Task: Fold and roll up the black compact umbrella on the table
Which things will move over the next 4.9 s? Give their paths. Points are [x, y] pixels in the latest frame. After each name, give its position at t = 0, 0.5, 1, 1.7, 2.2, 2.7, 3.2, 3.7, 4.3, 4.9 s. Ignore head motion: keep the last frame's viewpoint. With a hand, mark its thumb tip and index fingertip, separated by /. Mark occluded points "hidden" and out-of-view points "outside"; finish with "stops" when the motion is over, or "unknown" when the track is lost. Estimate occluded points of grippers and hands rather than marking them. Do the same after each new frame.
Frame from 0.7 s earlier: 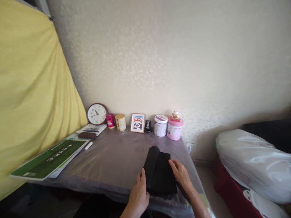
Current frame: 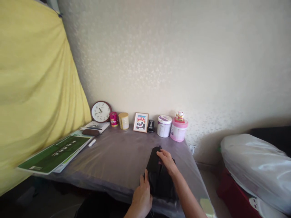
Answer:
left hand: [146, 197]/[146, 171] [145, 197]/[145, 175] [148, 200]/[153, 172] [147, 200]/[151, 170] [147, 195]/[150, 170] [145, 198]/[150, 170] [145, 199]/[150, 174] [145, 196]/[147, 169] [150, 191]/[150, 170] [148, 192]/[149, 171]
right hand: [157, 152]/[156, 151] [150, 154]/[150, 153] [148, 161]/[145, 163] [158, 148]/[156, 147] [176, 164]/[174, 166] [166, 161]/[167, 165] [152, 155]/[152, 152] [150, 155]/[149, 156] [148, 159]/[145, 162] [152, 151]/[149, 152]

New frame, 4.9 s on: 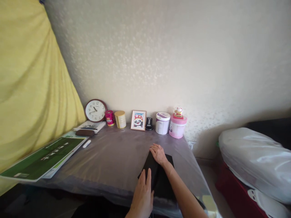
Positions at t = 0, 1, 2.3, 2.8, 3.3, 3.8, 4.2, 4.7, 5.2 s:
left hand: [148, 192]/[149, 170] [144, 198]/[149, 169] [145, 197]/[145, 170] [147, 192]/[146, 176] [146, 191]/[148, 170] [147, 192]/[148, 170] [147, 194]/[147, 169] [144, 195]/[147, 169] [143, 195]/[147, 170]
right hand: [151, 149]/[148, 150] [170, 162]/[171, 161] [150, 154]/[148, 156] [148, 158]/[146, 163] [146, 164]/[143, 167] [160, 147]/[157, 146] [171, 159]/[169, 163] [161, 158]/[160, 156] [152, 157]/[152, 152]

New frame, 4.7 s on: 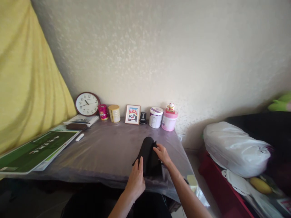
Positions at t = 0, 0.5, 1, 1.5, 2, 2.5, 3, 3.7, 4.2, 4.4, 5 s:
right hand: [154, 148]/[153, 146] [146, 147]/[147, 143] [143, 150]/[140, 150] [141, 154]/[137, 156] [146, 138]/[144, 138] [161, 150]/[158, 149] [151, 149]/[152, 145] [146, 149]/[144, 146] [141, 155]/[137, 154] [140, 153]/[137, 154] [154, 139]/[151, 137]

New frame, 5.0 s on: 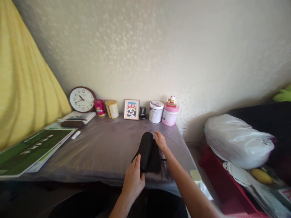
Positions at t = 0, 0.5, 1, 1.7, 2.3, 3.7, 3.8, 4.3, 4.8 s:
black compact umbrella: [147, 153] [146, 152] [146, 152] [144, 152] [143, 152] stops
left hand: [140, 173]/[139, 154] [140, 172]/[138, 154] [140, 171]/[138, 154] [139, 170]/[136, 154] [138, 170]/[139, 152] [137, 168]/[135, 153] [137, 168]/[135, 153] [138, 169]/[137, 153] [141, 175]/[142, 157]
right hand: [155, 134]/[152, 133] [157, 140]/[155, 137] [153, 146]/[150, 143] [148, 149]/[143, 144] [145, 152]/[139, 146] [151, 142]/[149, 140] [150, 143]/[148, 141] [148, 142]/[145, 141] [141, 140]/[144, 139]

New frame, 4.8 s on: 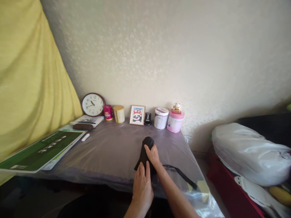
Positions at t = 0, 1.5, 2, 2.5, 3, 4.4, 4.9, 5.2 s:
black compact umbrella: [146, 157] [152, 155] [156, 154] [158, 155] [158, 157] [156, 163] [155, 162] [153, 156]
left hand: [145, 182]/[147, 163] [159, 189]/[160, 182] [153, 187]/[144, 164] [151, 193]/[147, 163] [153, 192]/[150, 162] [154, 194]/[146, 163] [150, 190]/[144, 159] [150, 175]/[143, 154]
right hand: [146, 146]/[149, 144] [158, 141]/[153, 140] [158, 148]/[154, 146] [158, 149]/[156, 147] [158, 150]/[157, 149] [157, 153]/[154, 152] [155, 154]/[154, 151] [154, 153]/[154, 150]

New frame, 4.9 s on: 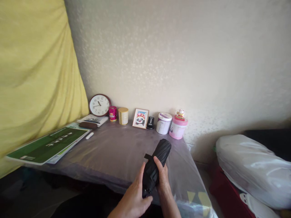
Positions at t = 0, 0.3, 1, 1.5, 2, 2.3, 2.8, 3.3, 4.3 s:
black compact umbrella: [156, 167] [154, 161] [152, 163] [152, 164] [152, 164] [149, 166] [151, 165] [151, 166] [146, 162]
left hand: [149, 196]/[144, 162] [149, 180]/[144, 157] [143, 180]/[146, 159] [142, 181]/[149, 166] [142, 183]/[148, 166] [139, 188]/[142, 166] [131, 193]/[142, 168] [131, 191]/[142, 168] [127, 177]/[131, 158]
right hand: [156, 158]/[155, 156] [155, 158]/[155, 155] [153, 162]/[152, 162] [153, 163]/[154, 163] [148, 161]/[147, 160] [153, 151]/[152, 152] [150, 162]/[145, 157] [164, 165]/[161, 160] [171, 166]/[167, 166]

